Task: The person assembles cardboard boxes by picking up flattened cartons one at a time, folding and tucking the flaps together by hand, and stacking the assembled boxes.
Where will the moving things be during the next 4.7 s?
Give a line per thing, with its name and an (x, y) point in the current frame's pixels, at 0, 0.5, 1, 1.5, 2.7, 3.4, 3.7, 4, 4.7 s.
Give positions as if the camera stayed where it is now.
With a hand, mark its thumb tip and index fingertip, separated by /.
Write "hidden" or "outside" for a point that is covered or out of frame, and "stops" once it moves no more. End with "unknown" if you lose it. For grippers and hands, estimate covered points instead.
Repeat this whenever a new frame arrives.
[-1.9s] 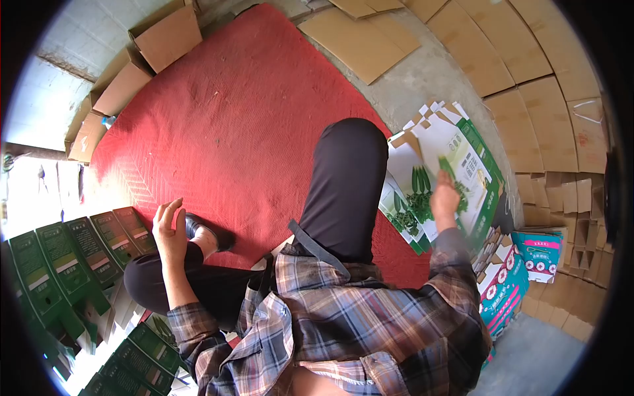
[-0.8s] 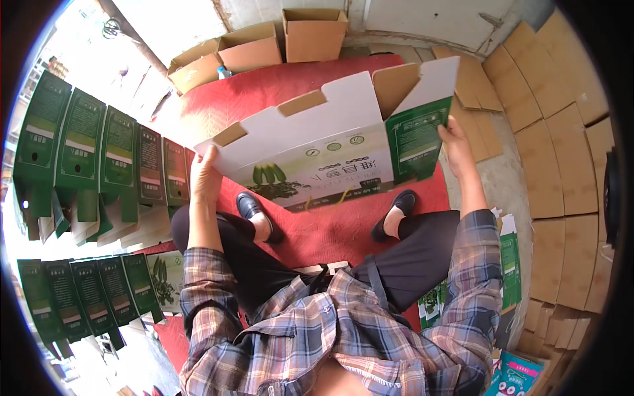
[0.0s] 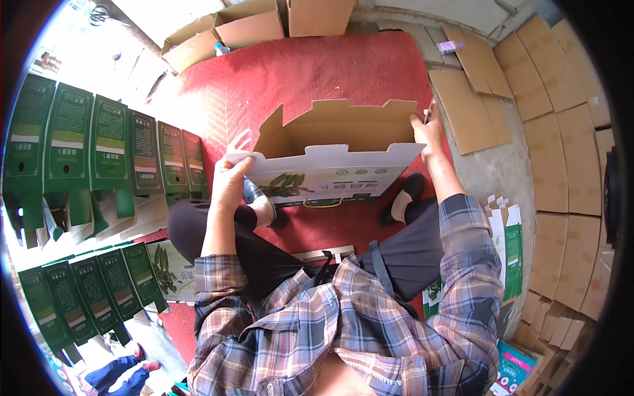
green and white radish gift box: (332, 156) (338, 151) (337, 147) (334, 144) (330, 144) (335, 158) (337, 159) (334, 158) (335, 152)
left hand: (249, 155)/(250, 146) (254, 158)/(242, 136) (265, 151)/(260, 141) (272, 146)/(250, 150) (276, 164)/(280, 147) (290, 153)/(275, 112) (296, 152)/(284, 120) (294, 147)/(282, 123) (255, 146)/(256, 140)
right hand: (407, 110)/(433, 96) (428, 110)/(423, 91) (416, 108)/(411, 95) (422, 104)/(418, 92) (383, 102)/(388, 97) (375, 154)/(379, 120) (371, 156)/(376, 122) (371, 146)/(378, 121) (414, 126)/(406, 133)

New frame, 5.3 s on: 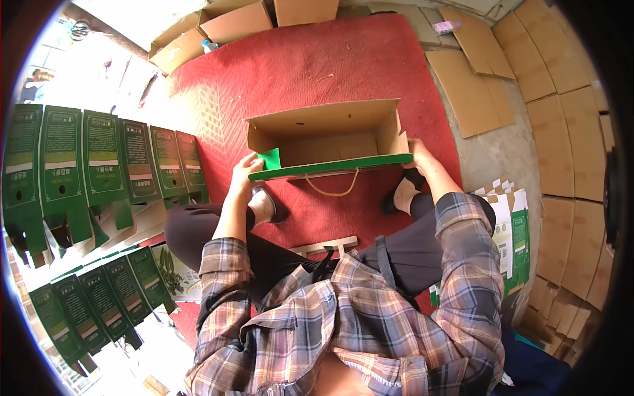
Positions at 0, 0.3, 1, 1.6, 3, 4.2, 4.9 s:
green and white radish gift box: (329, 142) (327, 143) (326, 141) (327, 143) (324, 150) (133, 334) hidden
left hand: (264, 160)/(261, 148) (272, 154)/(264, 133) (275, 147)/(273, 136) (301, 174)/(295, 141) (315, 172)/(292, 139) (162, 385)/(151, 366) unknown
right hand: (399, 137)/(393, 137) (395, 128)/(392, 118) (377, 147)/(381, 122) (380, 156)/(369, 131) (396, 102)/(396, 69) (165, 262)/(143, 256) (175, 296)/(143, 299)

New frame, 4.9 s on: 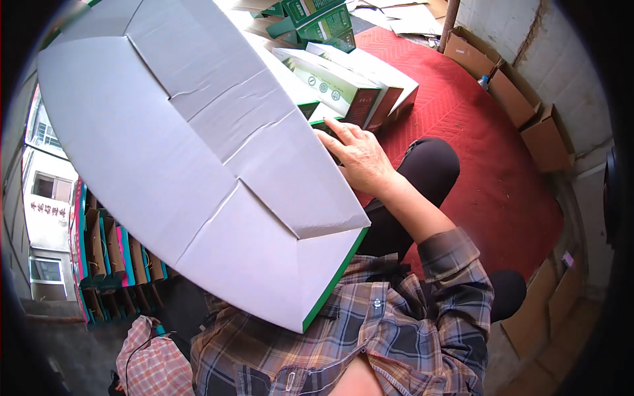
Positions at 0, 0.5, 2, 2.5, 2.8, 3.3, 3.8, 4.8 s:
green and white radish gift box: hidden hidden (255, 172) (275, 146) (275, 147) (269, 148) (302, 129) (299, 145)
green and white radish gift box: hidden (291, 111) (324, 65) (343, 50) (347, 52) (347, 52) (347, 52) hidden
right hand: (331, 165)/(317, 129) (302, 159)/(288, 147) (408, 43)/(399, 24) (412, 42)/(411, 23) (433, 47)/(445, 49) (385, 134)/(363, 145) (389, 130)/(379, 135) (353, 155)/(361, 145)

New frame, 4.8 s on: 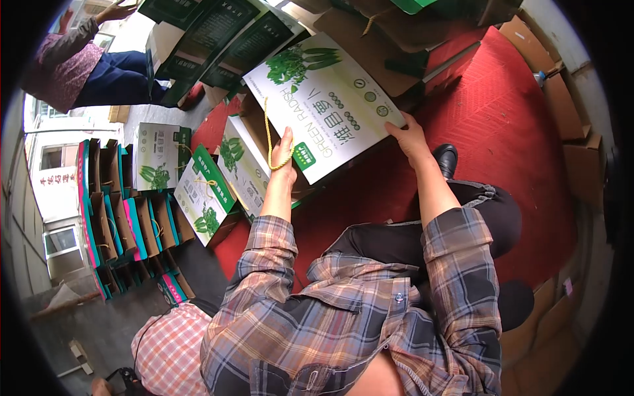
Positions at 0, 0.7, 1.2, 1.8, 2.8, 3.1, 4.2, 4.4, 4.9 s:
green and white radish gift box: (322, 104) (313, 115) (314, 114) (324, 118) (339, 149) stops
green and white radish gift box: (248, 163) (262, 176) (265, 177) (262, 224) (303, 99) stops
left hand: (287, 125)/(295, 129) (241, 205)/(252, 205) (244, 216)/(258, 214) (218, 264)/(226, 258) (246, 145)/(257, 135) (227, 167)/(240, 158) (302, 191)/(309, 189) (307, 196)/(309, 193) (280, 216)/(277, 212)
right hand: (384, 120)/(392, 107) (388, 116)/(398, 108) (394, 115)/(405, 105) (391, 116)/(403, 109) (415, 106)/(415, 106) (383, 111)/(402, 98) (373, 131)/(390, 112) (376, 134)/(383, 119) (391, 138)/(391, 123)

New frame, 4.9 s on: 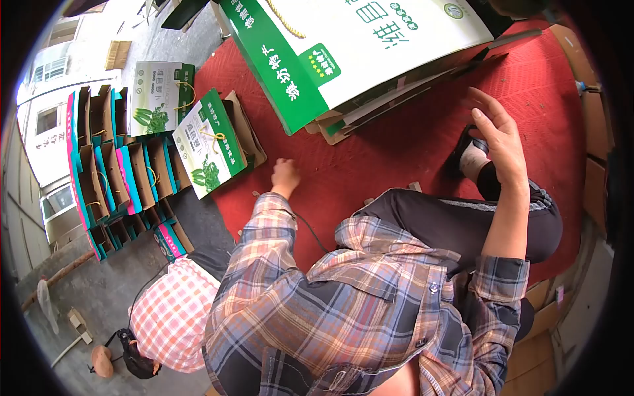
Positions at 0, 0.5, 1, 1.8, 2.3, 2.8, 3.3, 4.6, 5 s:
green and white radish gift box: (215, 144) (214, 140) (210, 135) (218, 97) (233, 105) (236, 107) (237, 110) (238, 112) (243, 103)
left hand: (298, 167)/(294, 162) (261, 170)/(255, 159) (229, 138)/(218, 131) (166, 141)/(159, 137) (254, 146)/(240, 131) (253, 119)/(245, 116) (258, 108)/(257, 111) (261, 124)/(251, 108) (247, 97)/(249, 100)
right hand: (474, 106)/(470, 88) (467, 117)/(465, 99) (468, 116)/(466, 95) (471, 116)/(468, 91) (468, 121)/(466, 96) (549, 186)/(554, 155) (569, 270)/(576, 253) (561, 298)/(567, 285) (552, 318)/(557, 309)

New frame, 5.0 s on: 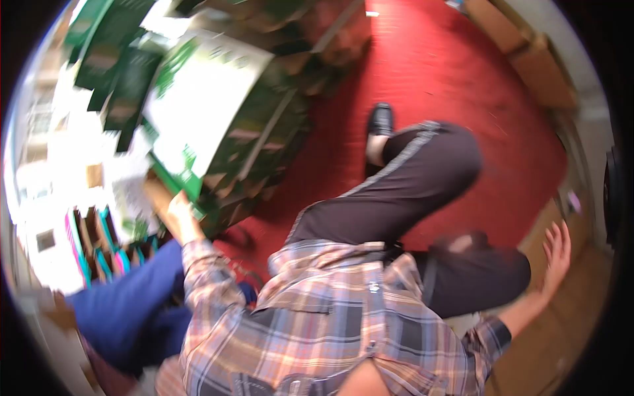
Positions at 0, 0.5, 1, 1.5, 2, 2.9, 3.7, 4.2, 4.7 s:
green and white radish gift box: (178, 193) (171, 204) hidden hidden hidden hidden hidden hidden hidden
green and white radish gift box: hidden (456, 351) (449, 351) (439, 350) (527, 309) (583, 181) (508, 185) (517, 191) (506, 184)
left hand: (180, 188)/(184, 190) (175, 186)/(177, 191) (142, 132)/(142, 115) (469, 98)/(486, 97) (504, 127)/(515, 118) (488, 108)/(496, 102) (491, 146)/(492, 148) (495, 156)/(497, 158) (495, 142)/(493, 141)
right hand: (561, 233)/(562, 220) (480, 282)/(477, 280) (440, 291)/(437, 287) (436, 335)/(439, 327) (505, 326)/(509, 319) (523, 211)/(527, 200) (550, 232)/(536, 235) (538, 215)/(559, 209) (544, 234)/(546, 224)

